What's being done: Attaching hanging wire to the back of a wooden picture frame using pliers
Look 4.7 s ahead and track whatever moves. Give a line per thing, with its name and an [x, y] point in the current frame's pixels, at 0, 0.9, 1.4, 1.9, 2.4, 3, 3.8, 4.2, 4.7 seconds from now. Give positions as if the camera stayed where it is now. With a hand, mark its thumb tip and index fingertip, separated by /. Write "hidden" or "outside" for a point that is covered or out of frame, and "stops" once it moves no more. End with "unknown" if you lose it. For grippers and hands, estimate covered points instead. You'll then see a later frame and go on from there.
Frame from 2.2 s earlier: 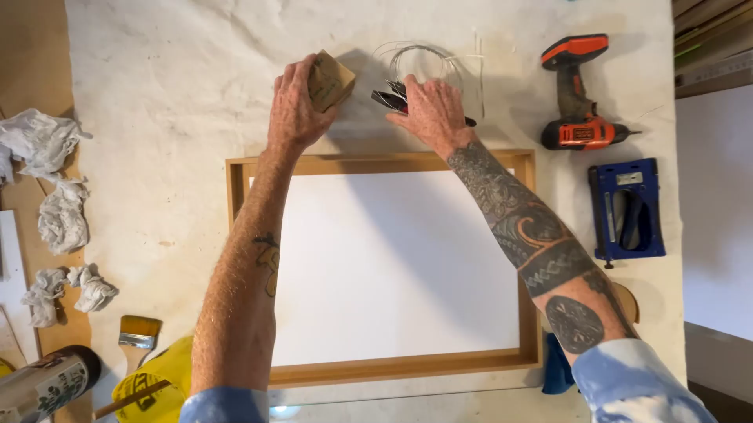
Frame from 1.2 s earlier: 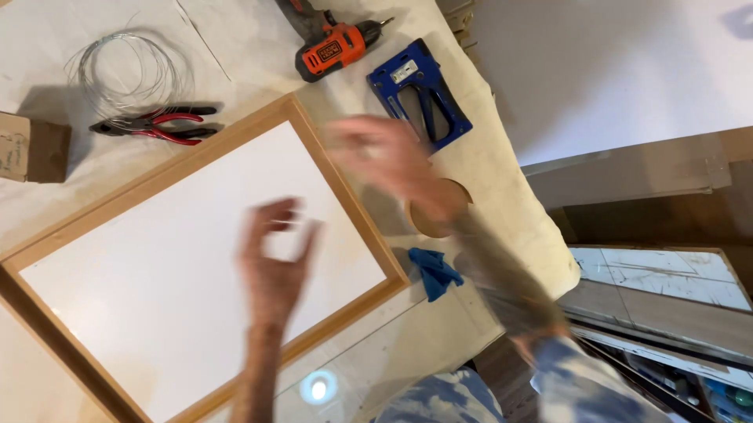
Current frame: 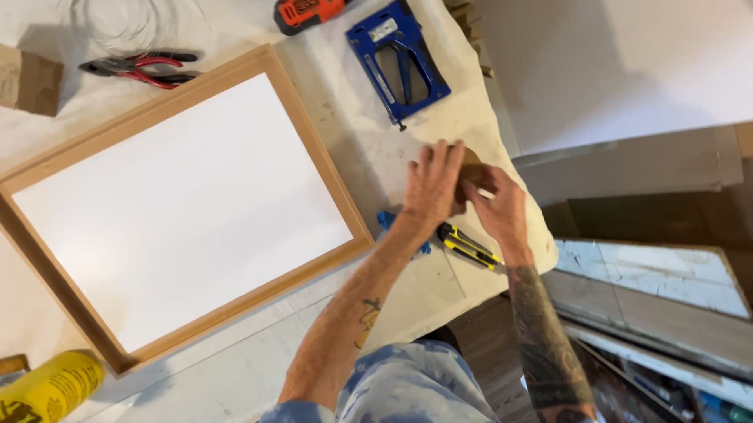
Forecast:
brown paper tape roll: [468, 173] [451, 182] stops
coil of silver wire: [120, 21] [120, 21] [120, 21] [120, 21] [120, 21] [120, 21] outside [35, 364] outside
left hand: [458, 203]/[463, 144] [284, 400]/[289, 386] [256, 402]/[250, 380] outside [100, 413]/[88, 415] [127, 403]/[137, 406] outside outside/[42, 325] outside
right hand: [462, 182]/[477, 165] [426, 275]/[425, 263] [377, 383]/[374, 369] [349, 343]/[349, 349] [270, 293]/[273, 279] [122, 6]/outside outside [45, 286]/[24, 268] outside

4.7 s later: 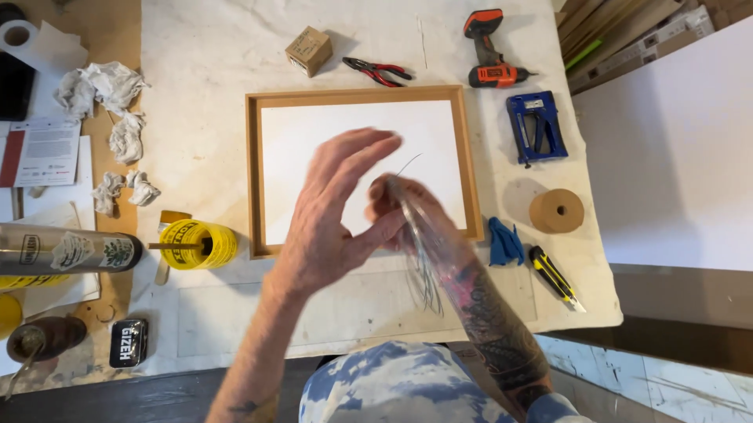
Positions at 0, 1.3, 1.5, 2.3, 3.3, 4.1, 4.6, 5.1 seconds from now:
coil of silver wire: [418, 247] [416, 269] [423, 273] [410, 274] [411, 260] [415, 261] [387, 224] [357, 236]
left hand: [403, 205]/[397, 143] [388, 264]/[395, 239] [395, 272]/[396, 247] [386, 228]/[408, 219] [401, 210]/[414, 214] [407, 216]/[418, 226] [361, 276]/[374, 237] [340, 260]/[347, 255]
right hand: [396, 192]/[374, 187] [473, 245]/[485, 242] [478, 247]/[489, 248] [460, 230]/[463, 227] [439, 205]/[447, 204] [437, 203]/[469, 209] [431, 261]/[453, 286] [389, 290]/[420, 308]

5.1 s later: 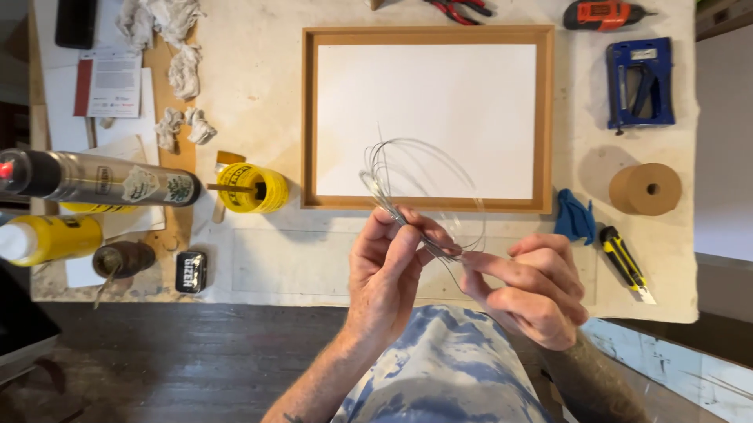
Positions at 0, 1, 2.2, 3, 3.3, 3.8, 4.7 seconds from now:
coil of silver wire: [418, 200] [412, 187] [415, 200] [408, 210] [412, 218] [417, 217] [415, 225]
left hand: [409, 231]/[417, 226] [411, 236]/[413, 229] [407, 264]/[411, 256] [376, 290]/[390, 284] [381, 302]/[398, 293] [370, 272]/[387, 267] [390, 271]/[397, 275]
right hand: [461, 271]/[495, 296] [467, 258]/[506, 294] [473, 283]/[504, 316] [446, 198]/[453, 173] [393, 182]/[381, 158] [399, 151]/[391, 125] [413, 119]/[408, 115]

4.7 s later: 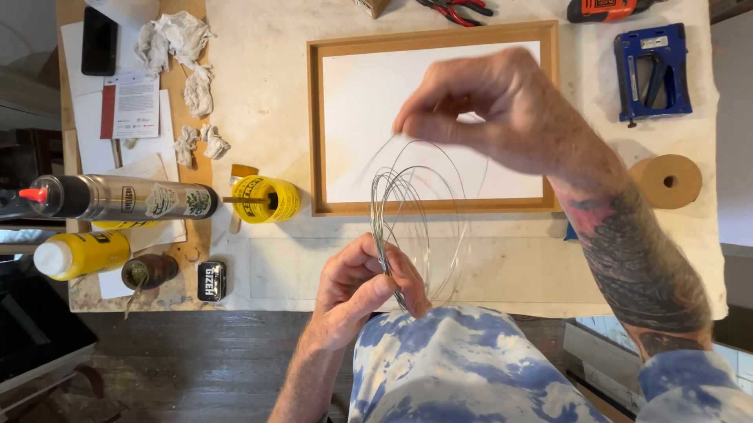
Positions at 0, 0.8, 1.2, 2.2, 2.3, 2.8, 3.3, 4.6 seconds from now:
coil of silver wire: [412, 233] [392, 212] [395, 200] [407, 177] [411, 180] [410, 169] [408, 172] [424, 183]
left hand: [390, 278]/[397, 281] [350, 201]/[379, 173] [366, 191]/[393, 148] [386, 198]/[411, 124] [387, 201]/[413, 126] [417, 215]/[420, 129] [450, 247]/[457, 181] [471, 259]/[482, 209]
right hand: [405, 131]/[401, 127] [481, 138]/[465, 132] [504, 222]/[500, 195] [499, 287]/[490, 275] [481, 294]/[485, 277] [476, 259]/[483, 259] [463, 258]/[471, 243] [476, 257]/[490, 251]

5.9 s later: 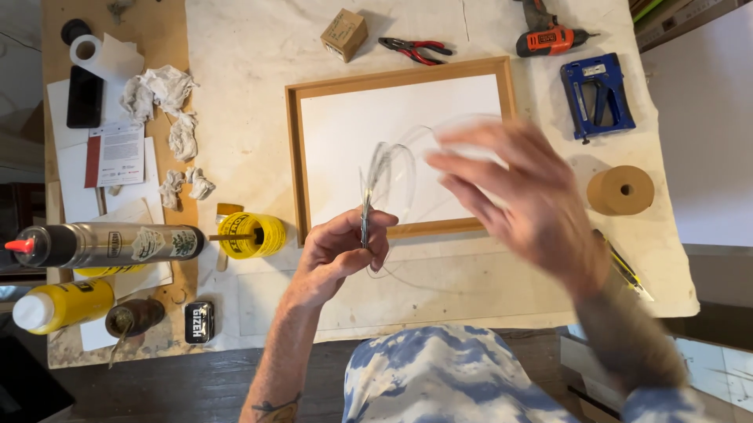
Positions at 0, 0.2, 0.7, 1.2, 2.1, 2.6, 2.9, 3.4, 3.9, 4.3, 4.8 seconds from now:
coil of silver wire: [386, 197] [372, 211] [369, 212] [365, 220] [309, 193] [240, 109] [203, 93] [253, 159] [268, 163] [271, 157] [261, 162]
left hand: [367, 252]/[389, 221] [359, 265]/[383, 237] [343, 242]/[374, 235] [321, 239]/[347, 241] [284, 200]/[291, 194] [217, 136]/[219, 117] [146, 102]/[85, 76] [229, 178]/[244, 168] [374, 226]/[374, 200] [418, 234]/[422, 228] [414, 240]/[416, 221]
right hand: [441, 184]/[435, 154] [401, 168]/[385, 137] [406, 141]/[406, 133] [564, 8]/[553, 27] [550, 145]/[535, 141] [524, 127]/[509, 94] [533, 149]/[514, 145] [531, 186]/[499, 179] [442, 212]/[444, 214] [433, 199]/[430, 190] [416, 162]/[418, 160]

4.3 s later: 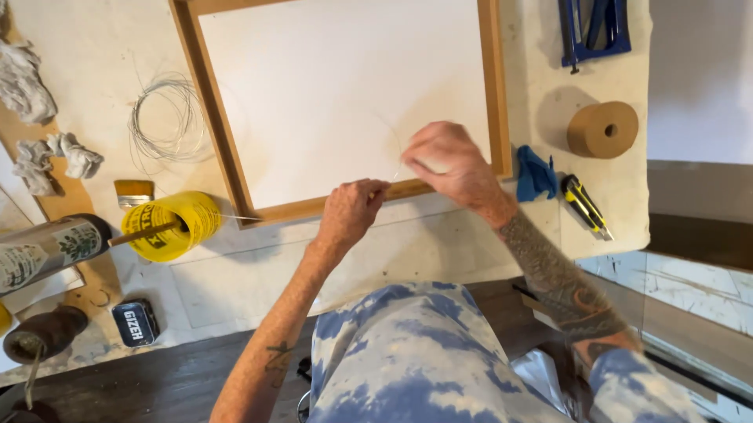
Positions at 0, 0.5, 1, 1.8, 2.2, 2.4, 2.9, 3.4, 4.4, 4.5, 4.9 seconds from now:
coil of silver wire: [168, 120] [154, 130] [149, 139] [161, 128] [165, 131] [169, 119] [177, 120] [211, 132] stops
yellow plastic cup with a stick: [171, 227] [171, 227] [171, 233] outside outside hidden hidden hidden hidden hidden hidden
left hand: [383, 196]/[387, 188] [381, 210]/[381, 188] [162, 263]/[157, 244] outside outside outside/[6, 13] [232, 217]/[239, 228] [228, 218]/[230, 221] [242, 205]/[239, 210] stops
right hand: [403, 166]/[400, 156] [379, 117]/[380, 112] [387, 126]/[388, 131] [408, 131]/[406, 132] [414, 129]/[413, 130] [423, 134]/[424, 133] [442, 141]/[440, 145] [512, 150]/[513, 151] [525, 148]/[538, 138] [528, 145]/[546, 141] [522, 152]/[525, 141]

